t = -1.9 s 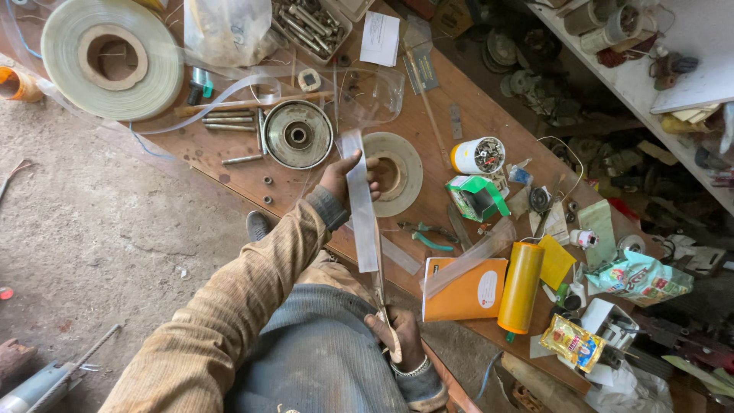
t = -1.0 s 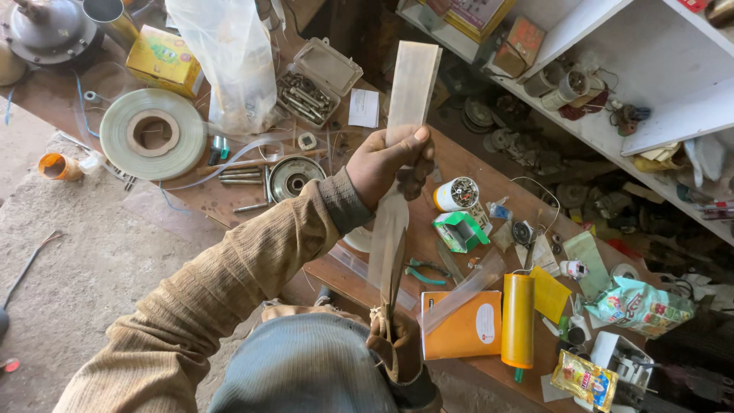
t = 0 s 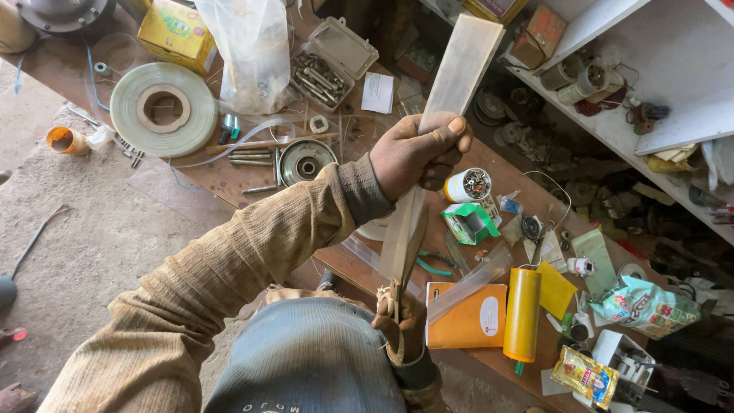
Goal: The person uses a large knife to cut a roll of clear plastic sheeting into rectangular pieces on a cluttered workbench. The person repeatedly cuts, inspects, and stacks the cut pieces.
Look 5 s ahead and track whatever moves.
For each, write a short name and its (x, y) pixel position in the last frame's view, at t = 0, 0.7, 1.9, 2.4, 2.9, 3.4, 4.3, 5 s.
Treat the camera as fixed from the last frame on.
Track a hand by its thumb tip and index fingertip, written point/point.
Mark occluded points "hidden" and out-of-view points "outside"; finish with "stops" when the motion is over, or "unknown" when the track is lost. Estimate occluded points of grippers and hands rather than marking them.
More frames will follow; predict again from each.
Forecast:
large metal scissors: (400, 289) (395, 294) (396, 290) (394, 292) (397, 293) (400, 299) (438, 314) (399, 225)
translucent plastic strip: (435, 143) (433, 151) (429, 163) (429, 163) (428, 169) (420, 163) (400, 134) (385, 172)
left hand: (459, 125)/(458, 151) (455, 124)/(449, 150) (455, 134)/(447, 162) (454, 132)/(447, 160) (457, 139)/(448, 166) (440, 120)/(438, 149) (418, 98)/(414, 129) (404, 150)/(403, 173)
right hand: (379, 322)/(382, 315) (370, 309)/(375, 314) (372, 310)/(376, 310) (369, 304)/(373, 308) (380, 326)/(374, 305) (378, 339)/(375, 314) (401, 335)/(407, 335) (384, 247)/(398, 249)

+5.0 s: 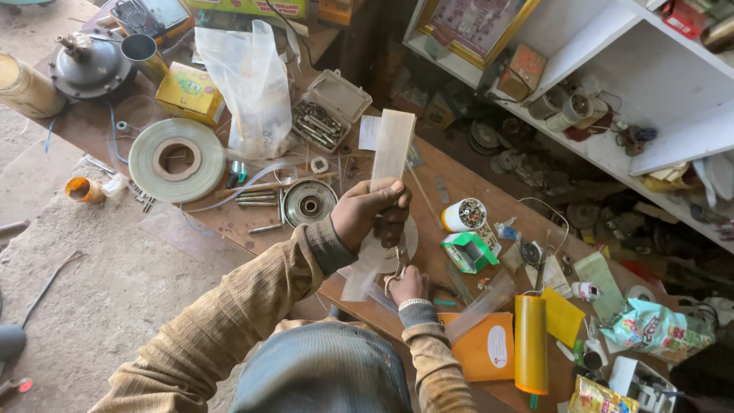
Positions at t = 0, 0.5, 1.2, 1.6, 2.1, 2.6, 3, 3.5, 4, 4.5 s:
translucent plastic strip: (380, 206) (391, 231) (437, 227) (403, 261) (397, 214) (377, 182) (377, 224) (371, 222) (375, 255) (374, 254)
left hand: (396, 186)/(396, 206) (409, 221)/(408, 242) (407, 245)/(410, 216) (426, 194)/(430, 189) (402, 126)/(406, 124) (371, 95)/(374, 91) (373, 216)/(366, 195) (363, 256)/(370, 249) (367, 258)/(370, 252) (366, 263)/(373, 255)
right hand: (388, 277)/(402, 278) (446, 213)/(409, 203) (440, 222)/(419, 226) (422, 219)/(405, 226) (392, 246)/(373, 252) (377, 269)/(358, 278) (379, 265)/(362, 272) (373, 268)/(359, 278) (391, 272)/(384, 269) (400, 274)/(392, 276)

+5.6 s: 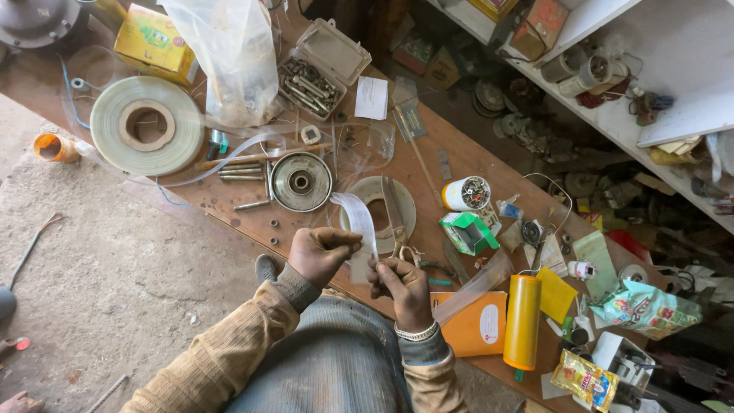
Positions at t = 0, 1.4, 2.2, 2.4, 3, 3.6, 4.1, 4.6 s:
large metal scissors: (398, 229) (398, 229) (398, 229) (398, 229) (399, 230) (396, 232) (387, 296) (383, 299)
translucent plastic strip: (360, 225) (377, 252) (370, 230) (363, 228) (361, 225) (357, 215) (353, 199) (357, 201)
left hand: (353, 248)/(359, 237) (366, 257)/(372, 250) (360, 257)/(368, 247) (357, 252)/(364, 243) (351, 244)/(358, 234) (349, 234)/(354, 222) (350, 214)/(354, 204) (352, 216)/(356, 206)
right hand: (384, 264)/(373, 265) (393, 284)/(365, 271) (373, 268)/(361, 273) (372, 273)/(356, 277) (395, 252)/(408, 241) (381, 262)/(391, 260) (386, 334)/(383, 323) (378, 330)/(379, 332)

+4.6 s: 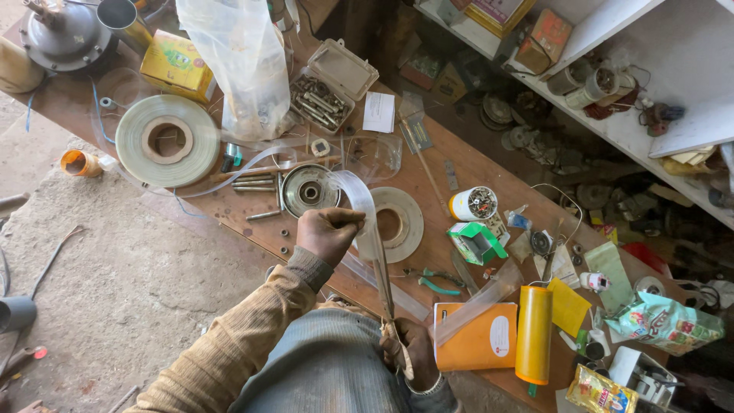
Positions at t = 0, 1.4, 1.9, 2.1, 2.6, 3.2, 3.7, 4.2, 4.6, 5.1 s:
large metal scissors: (388, 305) (397, 306) (388, 291) (388, 290) (388, 290) (389, 291) (393, 287) stops
translucent plastic strip: (362, 209) (360, 208) (366, 220) (364, 213) (377, 234) (378, 226) (381, 226) (383, 226) (387, 234) (389, 232)
left hand: (357, 223)/(361, 214) (354, 224)/(360, 214) (359, 230)/(364, 220) (359, 232)/(363, 222) (371, 249)/(375, 241) (373, 252)/(378, 243) (376, 251)/(380, 243) (376, 251)/(381, 244) (373, 255)/(381, 249) (376, 256)/(384, 250)
right hand: (383, 335)/(384, 339) (402, 343)/(394, 344) (383, 318)/(375, 319) (381, 321)/(376, 322) (381, 316)/(372, 315) (384, 319)/(372, 312) (385, 311)/(375, 313) (376, 312)/(375, 321) (391, 314)/(377, 318) (391, 310)/(376, 315)

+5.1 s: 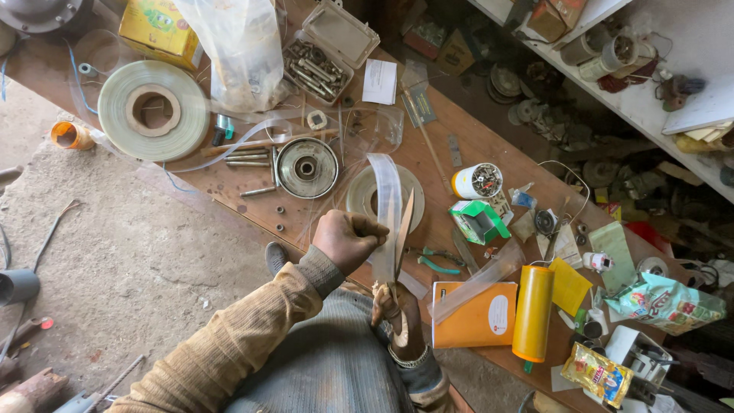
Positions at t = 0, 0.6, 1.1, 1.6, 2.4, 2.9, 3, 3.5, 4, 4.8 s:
large metal scissors: (396, 271) (395, 271) (394, 270) (395, 269) (398, 287) (394, 292) (394, 292) (394, 295) (395, 297) (390, 292)
translucent plastic strip: (389, 213) (390, 209) (388, 211) (387, 212) (382, 228) (366, 218) (369, 217) (365, 213) (370, 210) (371, 215)
left hand: (375, 239)/(384, 232) (376, 237)/(385, 231) (376, 241)/(384, 234) (377, 247)/(384, 241) (353, 202)/(368, 212) (366, 146)/(376, 164) (364, 144)/(380, 161) (374, 130)/(379, 163) (386, 119)/(385, 156) (396, 126)/(391, 157)
right hand: (390, 295)/(375, 299) (375, 295)/(371, 305) (375, 296)/(372, 304) (382, 294)/(374, 305) (383, 313)/(380, 318) (381, 328)/(381, 324) (380, 329)/(380, 321) (384, 331)/(379, 315) (376, 327)/(377, 314) (378, 330)/(371, 305)

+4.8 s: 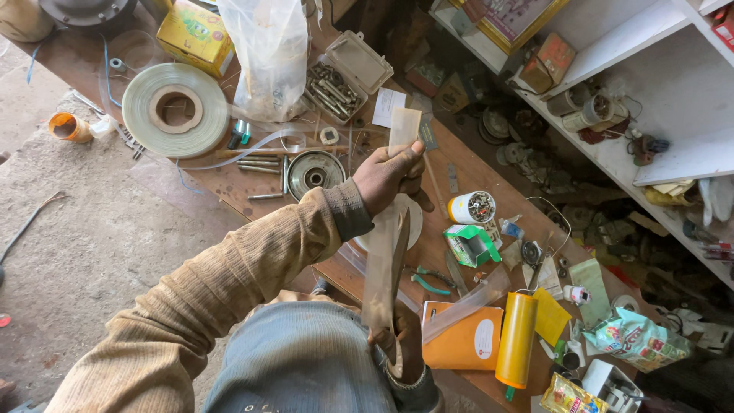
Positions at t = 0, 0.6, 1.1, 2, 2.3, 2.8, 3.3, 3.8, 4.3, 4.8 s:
large metal scissors: (392, 298) (391, 298) (386, 298) (388, 296) (391, 296) (392, 296) (393, 311) (411, 276) (425, 221) (432, 221)
translucent plastic strip: (387, 220) (388, 215) (389, 212) (392, 217) (395, 218) (401, 218) (396, 209) (361, 176) (368, 214) (380, 231)
left hand: (417, 142)/(410, 170) (420, 135)/(410, 167) (421, 137)/(411, 168) (429, 143)/(423, 173) (432, 148)/(436, 177) (440, 150)/(448, 178) (426, 134)/(426, 162) (372, 115)/(368, 149) (399, 167)/(399, 189) (413, 176)/(414, 196)
right hand: (380, 333)/(372, 311) (372, 322)/(369, 316) (365, 318)/(366, 321) (366, 316)/(364, 319) (373, 318)/(370, 311) (368, 312)/(367, 316) (375, 345)/(372, 318) (396, 299)/(408, 307) (381, 258)/(387, 239) (389, 253)/(396, 244)

